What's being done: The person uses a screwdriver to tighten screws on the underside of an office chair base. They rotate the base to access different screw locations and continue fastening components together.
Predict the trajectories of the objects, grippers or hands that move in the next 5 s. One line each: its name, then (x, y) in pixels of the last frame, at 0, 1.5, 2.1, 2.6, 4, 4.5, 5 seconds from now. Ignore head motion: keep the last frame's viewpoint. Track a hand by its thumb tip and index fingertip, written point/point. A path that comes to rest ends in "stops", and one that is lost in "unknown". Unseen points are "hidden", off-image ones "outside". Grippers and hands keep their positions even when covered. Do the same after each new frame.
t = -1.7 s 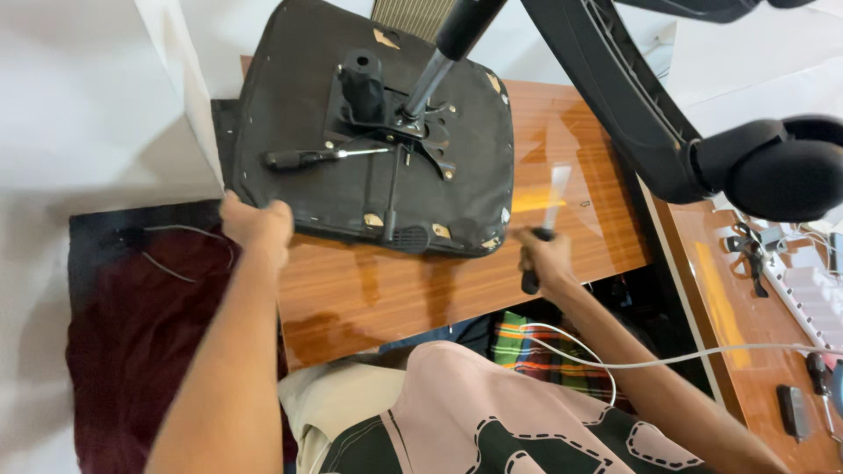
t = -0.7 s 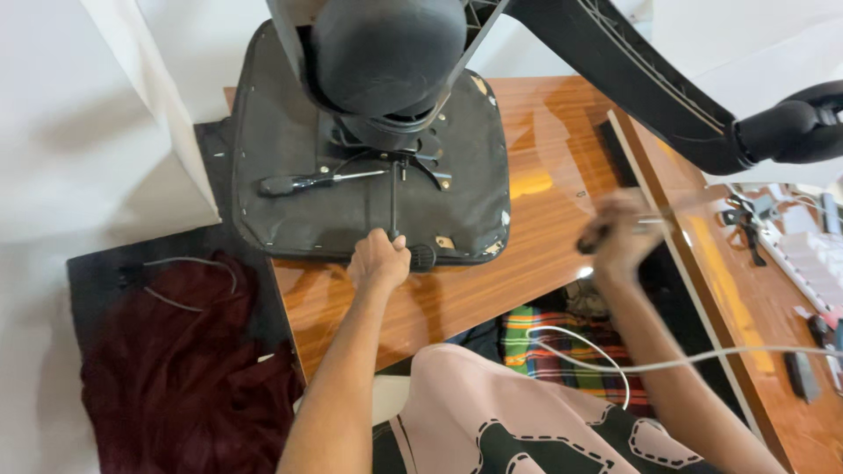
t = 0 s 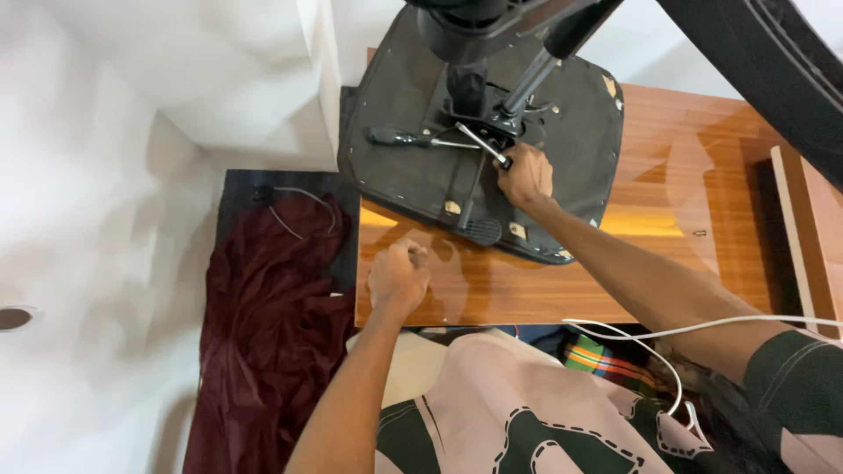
larger black-handled screwdriver: (502, 159) (502, 228) (512, 216) (537, 235) (549, 189) (524, 151) (522, 154)
smaller black-handled screwdriver: (421, 140) (421, 140) (421, 140) (421, 140) (357, 179) (361, 240) (559, 228)
left hand: (423, 263)/(421, 253) (461, 270)/(469, 229) (464, 286)/(475, 231) (454, 283)/(475, 227) (335, 225)/(327, 191) (376, 286)/(353, 257) (586, 252)/(557, 234)
right hand: (498, 163)/(500, 159) (487, 232)/(493, 225) (487, 235)/(504, 218) (546, 252)/(548, 235) (569, 214)/(572, 198) (550, 168)/(558, 139) (592, 252)/(580, 233)

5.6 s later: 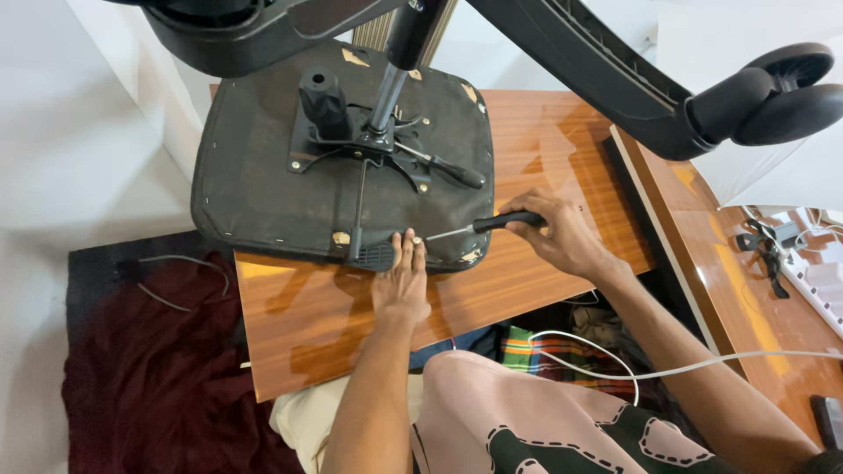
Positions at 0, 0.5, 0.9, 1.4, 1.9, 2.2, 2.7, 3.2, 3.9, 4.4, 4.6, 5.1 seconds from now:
larger black-handled screwdriver: (440, 165) (440, 165) (440, 165) (440, 165) (440, 165) (440, 165) (440, 165) (440, 165) (440, 165) (440, 165) (440, 165) (512, 173)
smaller black-handled screwdriver: (483, 225) (474, 222) (449, 218) (446, 213) (443, 207) (441, 204) (442, 196) (440, 198) (487, 195) (433, 193) stops
left hand: (417, 300)/(417, 239) (410, 298)/(419, 239) (412, 291)/(420, 237) (416, 281)/(426, 239) (414, 296)/(423, 239) stops
right hand: (510, 227)/(505, 211) (498, 228)/(491, 211) (466, 227)/(458, 197) (444, 210)/(459, 181) (440, 209)/(452, 190) (448, 216)/(447, 196) (464, 211)/(458, 191) (460, 203)/(470, 193) (517, 205)/(518, 193) (448, 211)/(455, 197) (464, 180)/(468, 150) (537, 191)/(539, 182)

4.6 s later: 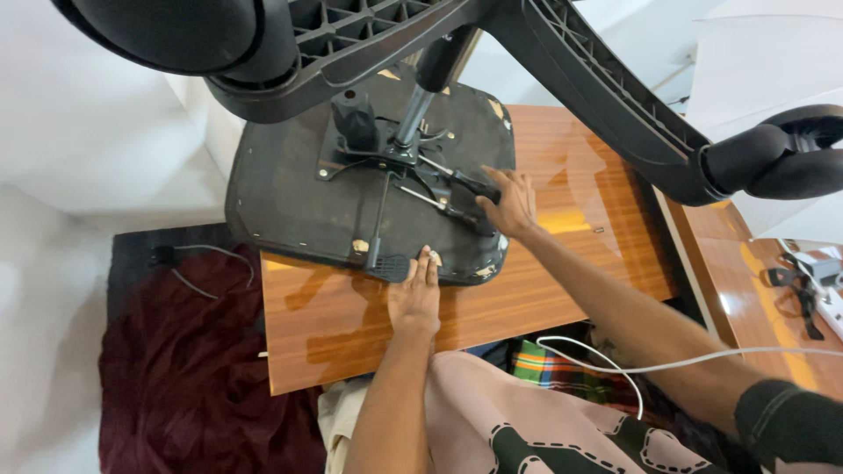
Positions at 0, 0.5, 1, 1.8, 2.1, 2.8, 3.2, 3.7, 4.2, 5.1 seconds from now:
larger black-handled screwdriver: (460, 178) (529, 196) (502, 242) (488, 242) (461, 233) stops
right hand: (481, 199)/(486, 168) (554, 214)/(557, 204) (542, 253)/(534, 230) (520, 248)/(515, 223) (485, 236)/(474, 212) (460, 225)/(481, 207) (464, 225)/(471, 210) (465, 224)/(473, 198) (469, 230)/(484, 210) (480, 238)/(466, 228)

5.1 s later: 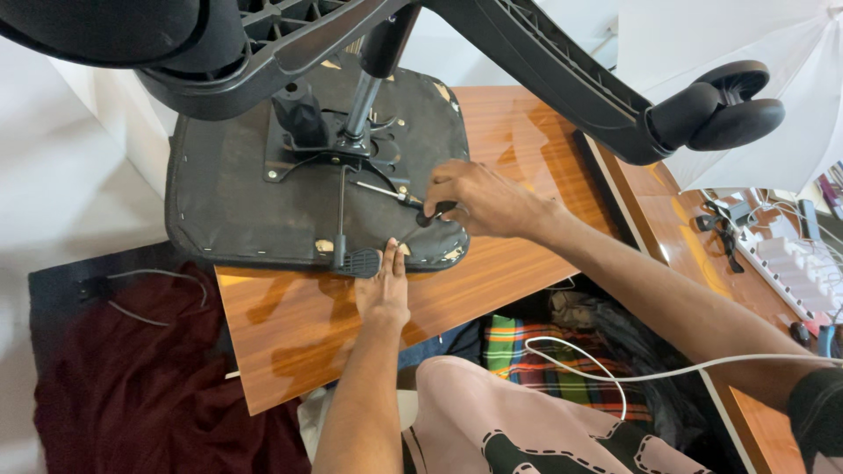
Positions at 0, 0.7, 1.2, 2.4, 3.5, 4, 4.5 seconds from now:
right hand: (447, 223)/(432, 214) (433, 215)/(444, 195) (440, 215)/(453, 190) (426, 208)/(433, 193) (422, 217)/(435, 194) (434, 209)/(448, 191) (422, 224)/(426, 192)

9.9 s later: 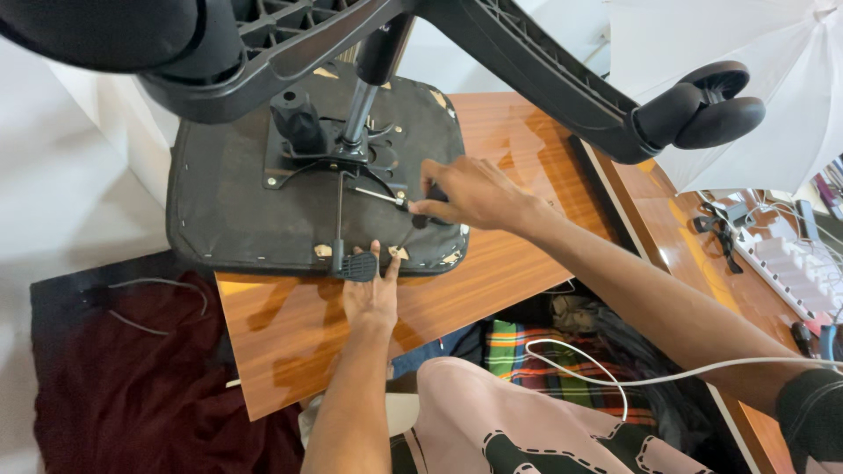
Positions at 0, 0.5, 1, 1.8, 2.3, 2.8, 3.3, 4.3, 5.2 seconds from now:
left hand: (381, 291)/(394, 254) (386, 305)/(395, 255) (387, 308)/(394, 255) (384, 307)/(394, 257) (387, 312)/(394, 258) (386, 307)/(394, 256) stops
right hand: (422, 213)/(436, 188) (417, 215)/(427, 183) (415, 223)/(414, 198) (429, 228)/(415, 204) (414, 226)/(408, 194) (419, 214)/(433, 197) (425, 211)/(438, 192) (418, 226)/(410, 196) (422, 225)/(413, 196)

